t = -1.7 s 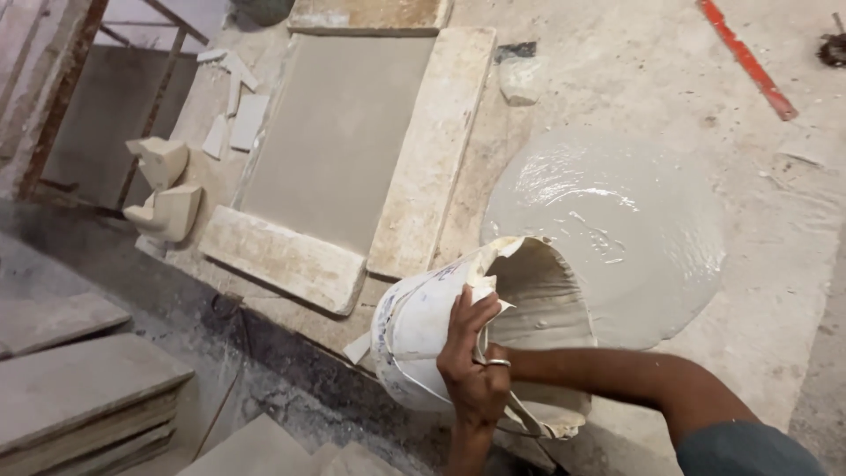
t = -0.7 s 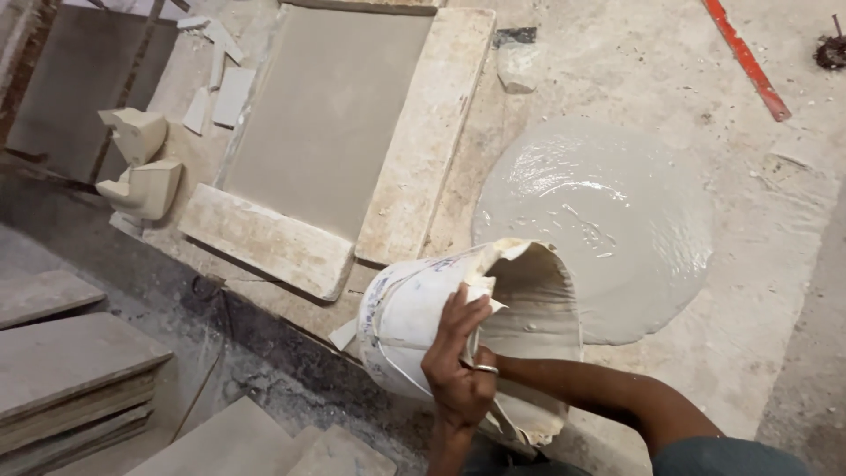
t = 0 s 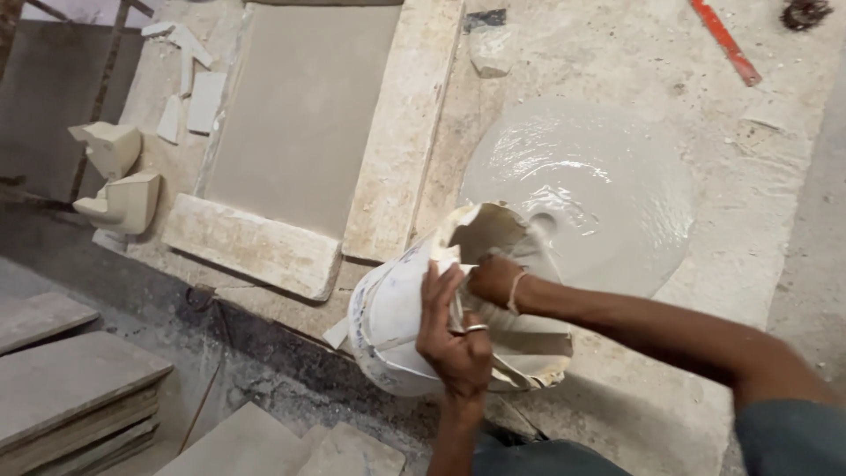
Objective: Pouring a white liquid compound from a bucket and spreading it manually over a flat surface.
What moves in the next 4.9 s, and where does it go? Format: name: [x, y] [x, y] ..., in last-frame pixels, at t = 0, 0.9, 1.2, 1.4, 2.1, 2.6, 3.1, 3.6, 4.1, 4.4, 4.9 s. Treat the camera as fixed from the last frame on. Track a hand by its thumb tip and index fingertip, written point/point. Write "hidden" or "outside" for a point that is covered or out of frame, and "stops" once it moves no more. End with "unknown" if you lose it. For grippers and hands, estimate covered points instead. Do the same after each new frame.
white plastic bucket with broken rim: [459, 301] [455, 301] [421, 333] [396, 358] [551, 425] outside outside stops
left hand: [468, 313]/[456, 271] [423, 327]/[404, 282] [353, 382]/[327, 349] [323, 428]/[309, 412] [501, 432]/[498, 363] outside [842, 402]/outside [505, 376]/[513, 353] [456, 329]/[468, 307] [447, 291]/[458, 269] [463, 261]/[472, 244]
right hand: [480, 289]/[480, 289] [548, 225]/[538, 221] [546, 219]/[542, 211] [544, 230]/[540, 221] [761, 474]/[764, 463] outside outside [727, 385]/[724, 377] [573, 267]/[595, 253] [585, 224]/[585, 213] [564, 187]/[557, 190]

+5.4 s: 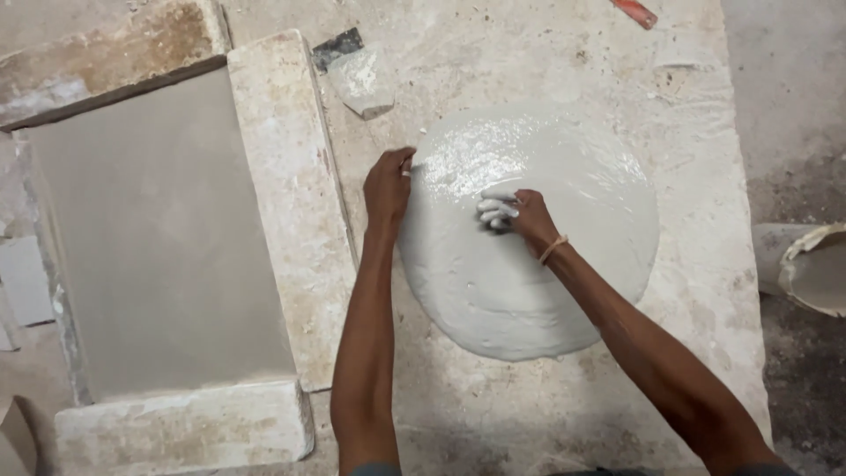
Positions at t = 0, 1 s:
plaster-stained translucent plastic scraper: [361, 85] [343, 59]
left hand: [406, 161]/[413, 152] [359, 100]/[335, 73]
right hand: [501, 204]/[486, 198] [459, 169]/[449, 157]

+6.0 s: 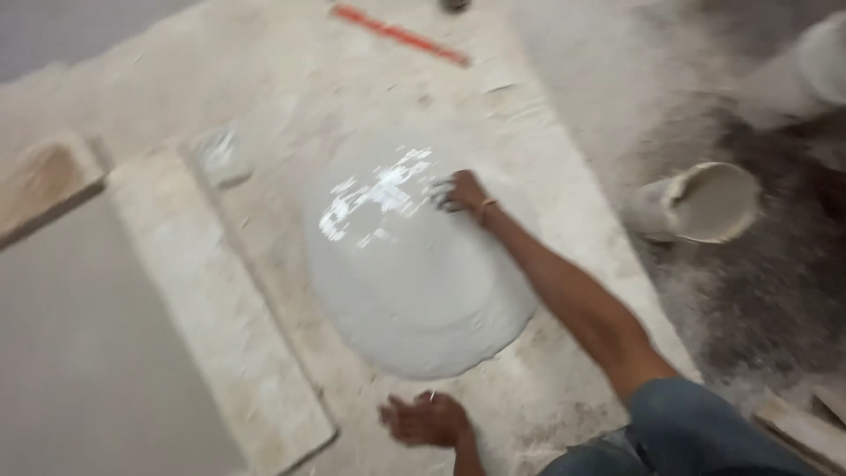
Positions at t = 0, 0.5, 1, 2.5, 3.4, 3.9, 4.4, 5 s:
right hand: [444, 183]/[430, 186] [453, 232]/[446, 224] [462, 256]/[448, 258] [431, 296]/[427, 295] [421, 327]/[408, 327] [404, 337]/[394, 334] [380, 257]/[371, 257] [377, 290]/[370, 292]

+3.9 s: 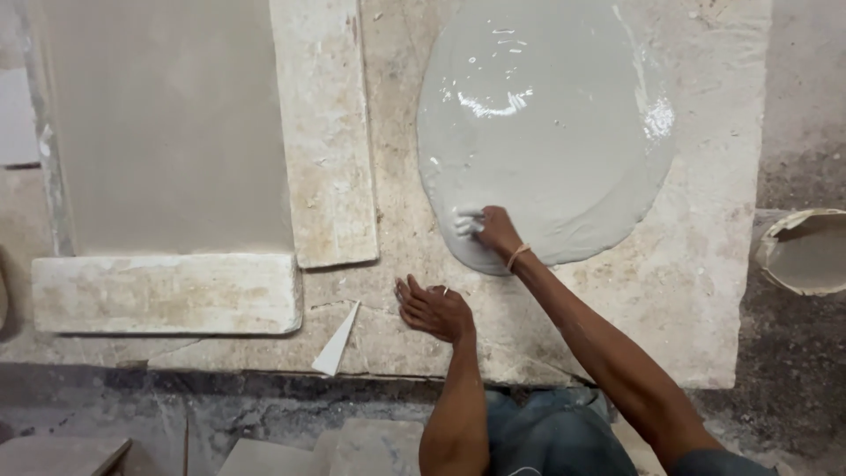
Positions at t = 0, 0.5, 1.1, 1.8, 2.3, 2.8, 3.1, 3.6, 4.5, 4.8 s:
left hand: [431, 288]/[407, 277] [429, 290]/[406, 279] [430, 291]/[407, 280] [437, 290]/[408, 279] [430, 287]/[409, 275] [434, 286]/[409, 277] [451, 299]/[428, 295] [466, 306]/[440, 301] stops
right hand: [470, 219]/[460, 212] [490, 126]/[480, 124] [469, 159]/[460, 160] [477, 219]/[468, 215] [527, 226]/[519, 219] [574, 210]/[565, 196] [599, 178]/[588, 165] [568, 229]/[567, 230] [626, 127]/[614, 122] [608, 168]/[600, 172]

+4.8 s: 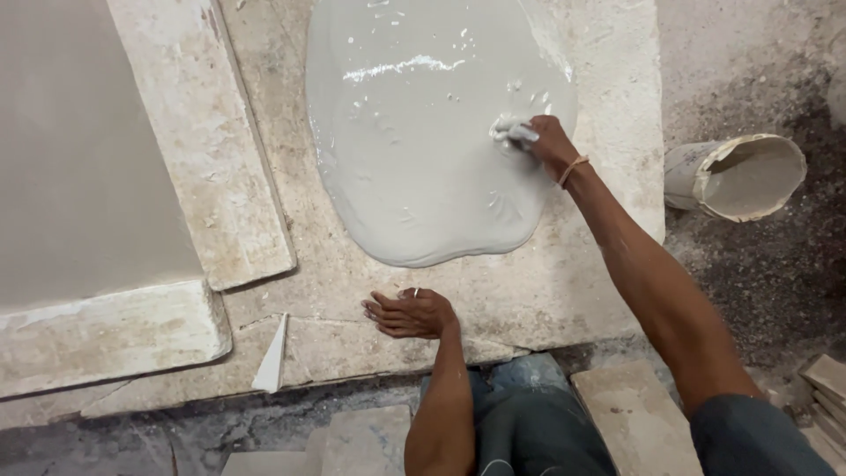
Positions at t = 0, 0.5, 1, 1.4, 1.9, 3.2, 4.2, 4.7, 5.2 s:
right hand: [515, 130]/[507, 135] [505, 164]/[496, 162] [500, 199]/[490, 194] [485, 200]/[479, 191] [470, 209]/[468, 198] [496, 36]/[483, 25] outside outside [416, 38]/[414, 30]

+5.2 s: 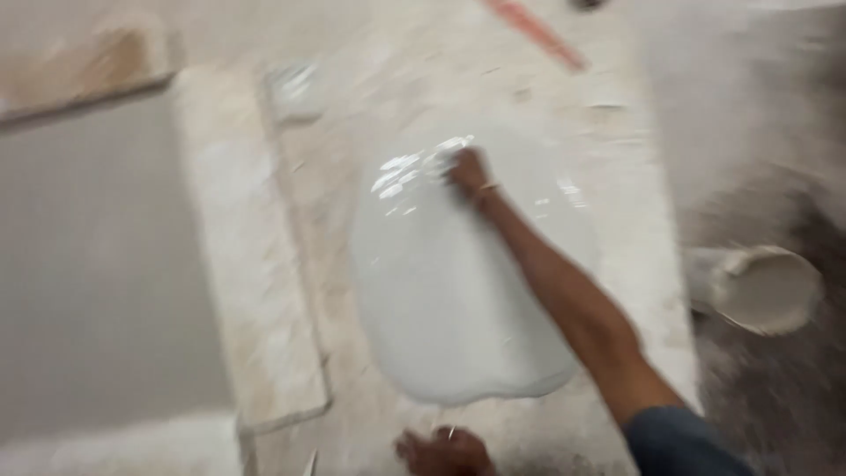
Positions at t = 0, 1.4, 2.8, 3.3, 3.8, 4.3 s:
left hand: [434, 442]/[406, 442] [429, 428]/[401, 429] [431, 425]/[400, 427] [433, 426]/[400, 430] [434, 426]/[401, 430] [424, 419]/[396, 425]
right hand: [447, 173]/[445, 167] [388, 189]/[372, 181] [402, 268]/[388, 263] [404, 297]/[411, 299] [405, 338]/[394, 331] [408, 352]/[397, 348]

